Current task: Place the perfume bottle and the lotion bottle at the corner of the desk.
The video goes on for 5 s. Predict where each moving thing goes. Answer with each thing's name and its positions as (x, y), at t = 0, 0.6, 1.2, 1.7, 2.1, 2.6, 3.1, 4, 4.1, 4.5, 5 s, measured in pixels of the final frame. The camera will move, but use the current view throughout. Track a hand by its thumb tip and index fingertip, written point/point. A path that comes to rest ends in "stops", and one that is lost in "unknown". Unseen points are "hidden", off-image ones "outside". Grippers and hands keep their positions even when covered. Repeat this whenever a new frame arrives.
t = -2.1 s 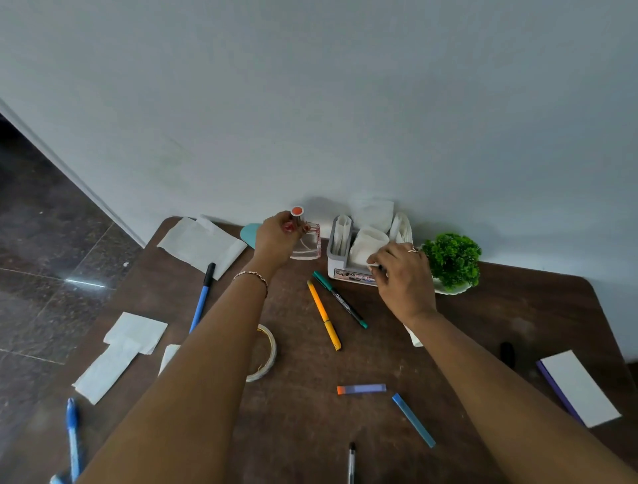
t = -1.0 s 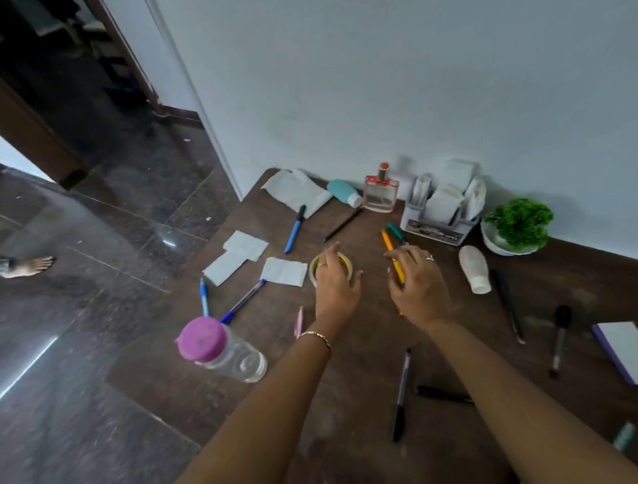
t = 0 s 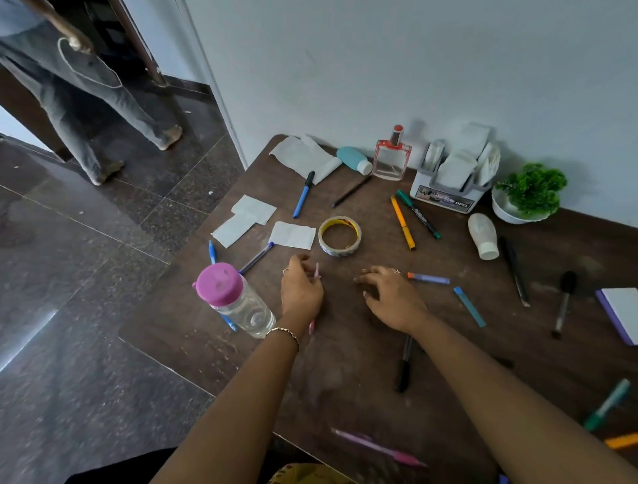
white notepad with purple edge: (621, 313) (621, 313) (621, 313) (630, 305) (607, 246) (569, 225) (578, 220) stops
cream lotion bottle: (483, 236) (483, 236) (483, 236) (483, 236) (483, 236) (483, 236) (494, 227) (449, 209) (437, 207) (409, 204) (383, 175)
left hand: (317, 278)/(309, 256) (366, 262)/(355, 244) (508, 281)/(511, 265) (553, 271)/(549, 255) (529, 255)/(534, 242) (517, 240)/(523, 236) (505, 243)/(490, 213) (456, 207)/(434, 189) (446, 208)/(421, 188) (410, 170)/(397, 176) (318, 169)/(312, 160)
right hand: (364, 290)/(355, 276) (415, 290)/(408, 276) (593, 324)/(627, 308) (621, 318)/outside (613, 262)/(628, 234) (583, 239)/(582, 211) (585, 238)/(593, 211) (442, 224)/(446, 195) (427, 223)/(432, 195) (396, 208)/(405, 190) (379, 172)/(390, 160)

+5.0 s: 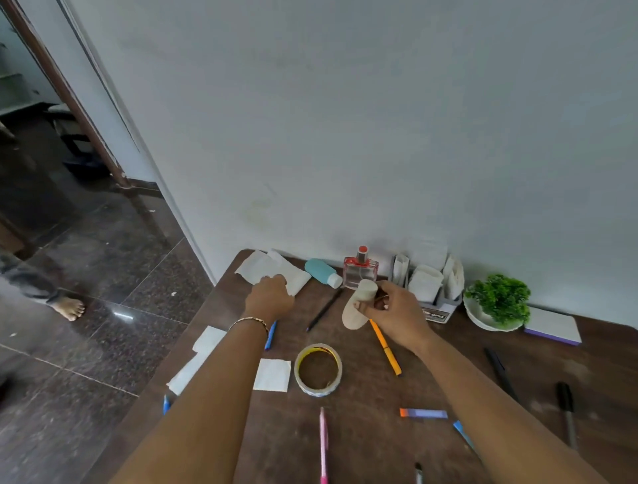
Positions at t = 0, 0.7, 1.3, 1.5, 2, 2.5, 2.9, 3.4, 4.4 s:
cream lotion bottle: (358, 305) (345, 306) (347, 311) (345, 310) (322, 292) stops
large white tissue: (272, 268) (273, 268) (286, 265) (291, 257) (294, 263) (349, 257) (409, 294) (418, 305) (409, 320)
left hand: (289, 295)/(282, 284) (294, 289)/(286, 283) (279, 260)/(279, 266) (275, 256)/(276, 257) (275, 257)/(284, 258) (324, 252)/(326, 255) (389, 300)/(391, 297) (409, 300)/(396, 313) (414, 309)/(422, 324)
right hand: (354, 304)/(362, 287) (339, 310)/(349, 293) (334, 322)/(347, 294) (333, 316)/(346, 287) (342, 323)/(341, 305) (367, 265)/(344, 268) (431, 292)/(400, 288) (432, 314)/(424, 303) (416, 339)/(412, 307)

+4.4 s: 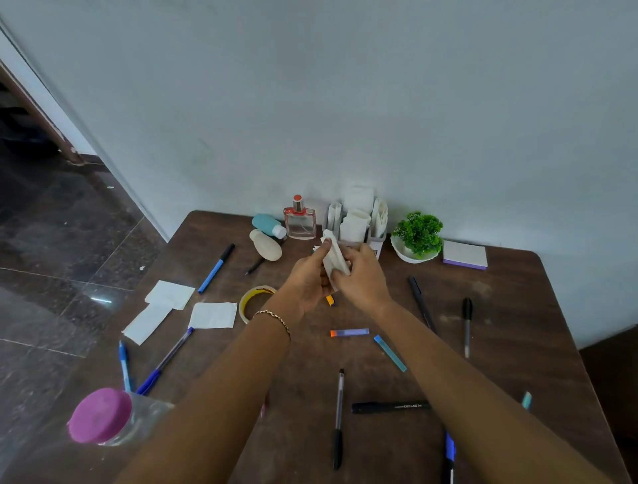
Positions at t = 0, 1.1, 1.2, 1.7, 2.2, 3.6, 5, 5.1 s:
large white tissue: (335, 256) (327, 203) (334, 204) (334, 202) (334, 205) (337, 207) (333, 213) (333, 213)
left hand: (331, 243)/(343, 257) (326, 194)/(314, 190) (332, 197)/(322, 191) (330, 197)/(322, 190) (331, 199)/(323, 177) (343, 202)/(332, 202) (259, 241)/(238, 237) (266, 237)/(242, 234)
right hand: (333, 268)/(332, 243) (353, 235)/(358, 207) (351, 237)/(357, 209) (355, 231)/(357, 209) (363, 232)/(360, 211) (368, 236)/(363, 217) (300, 250)/(293, 240) (298, 252)/(290, 241)

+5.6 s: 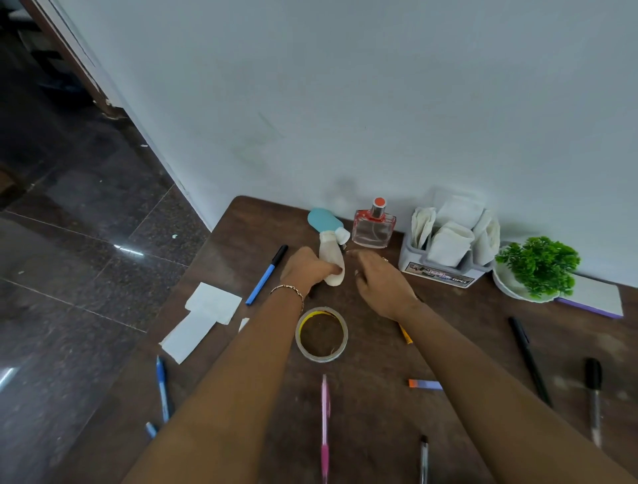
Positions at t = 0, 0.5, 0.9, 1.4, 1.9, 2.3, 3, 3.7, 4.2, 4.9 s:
cream lotion bottle: (332, 258) (335, 281) (292, 221) (289, 207) (292, 206) stops
teal lotion bottle: (327, 224) (327, 224) (327, 224) (322, 217) (321, 213) (331, 194) (334, 179) (332, 211) (328, 209) (324, 211)
left hand: (343, 269)/(318, 262) (332, 293)/(320, 273) (291, 219)/(278, 210) (292, 207)/(282, 194) (292, 205)/(284, 190) (296, 205)/(290, 191) (325, 174)/(317, 156) (330, 199)/(328, 188) (324, 199)/(324, 181) (260, 332)/(259, 309)
right hand: (357, 273)/(349, 251) (361, 288)/(355, 255) (354, 260)/(345, 236) (344, 236)/(333, 216) (337, 222)/(344, 221) (340, 202)/(349, 199) (360, 182)/(350, 181) (376, 226)/(377, 190) (373, 228)/(377, 189) (294, 314)/(297, 300)

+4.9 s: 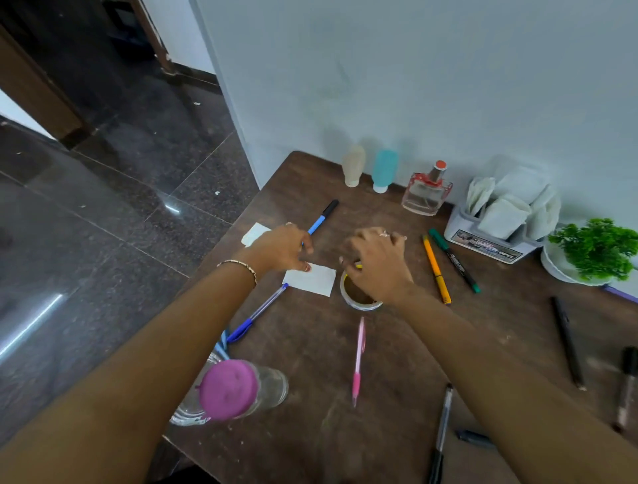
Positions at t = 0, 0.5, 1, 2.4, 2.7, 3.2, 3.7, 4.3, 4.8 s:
small folded white tissue: (310, 279) (313, 281) (316, 244) (327, 246) (326, 251) (329, 248) (333, 248) (359, 242) (450, 235)
small folded white tissue: (255, 234) (255, 234) (255, 234) (303, 244) (315, 247) (322, 247) (325, 248) (361, 243) (470, 239)
long folded white tissue: hidden (236, 263) (245, 266) (283, 251) (295, 253) (281, 257) (315, 249) (360, 242) (458, 237)
left hand: (310, 270)/(309, 251) (304, 270)/(300, 265) (261, 243)/(242, 228) (306, 231)/(302, 222) (314, 239)/(308, 220) (284, 257)/(284, 249) (320, 224)/(312, 223) (360, 212)/(342, 203) (450, 227)/(444, 216)
right hand: (345, 256)/(348, 246) (316, 272)/(319, 259) (316, 250)/(322, 240) (329, 226)/(323, 231) (324, 236)/(327, 242) (328, 233)/(331, 238) (350, 222)/(325, 234) (364, 242)/(359, 238) (446, 242)/(446, 233)

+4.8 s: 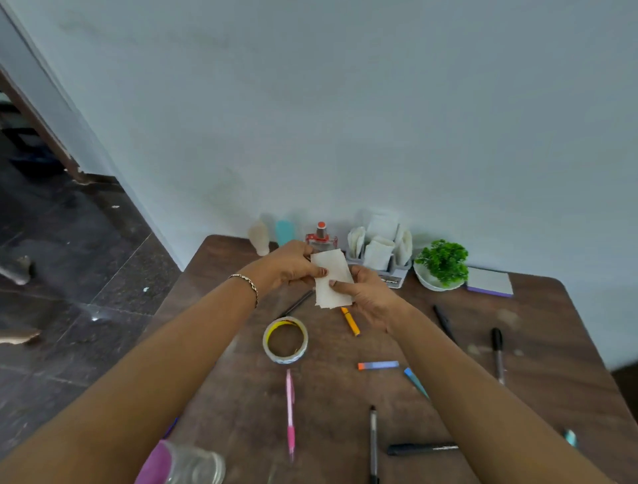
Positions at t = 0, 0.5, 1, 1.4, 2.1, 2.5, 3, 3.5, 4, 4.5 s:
small folded white tissue: (332, 278) (375, 254) (371, 251) (373, 254) (372, 254) (379, 252) (376, 258) (378, 258) (381, 262) (375, 259)
small folded white tissue: (332, 278) (375, 255) (371, 251) (373, 254) (372, 254) (378, 253) (376, 258) (378, 258) (381, 262) (375, 259)
long folded white tissue: (332, 278) (375, 254) (371, 251) (373, 254) (372, 254) (379, 252) (376, 258) (378, 258) (381, 262) (375, 259)
left hand: (326, 272)/(323, 265) (367, 255)/(366, 248) (363, 249)/(365, 239) (366, 246)/(367, 242) (365, 252)/(368, 243) (374, 243)/(377, 238) (371, 255)/(375, 246) (371, 253)/(373, 249) (372, 255)/(373, 251) (354, 256)/(355, 238)
right hand: (327, 284)/(328, 277) (384, 263)/(387, 263) (387, 260)/(385, 256) (382, 269)/(388, 264) (392, 265)/(389, 265) (389, 269)/(390, 265) (379, 270)/(385, 268) (384, 269)/(391, 269) (384, 270)/(388, 266) (389, 274)/(394, 251)

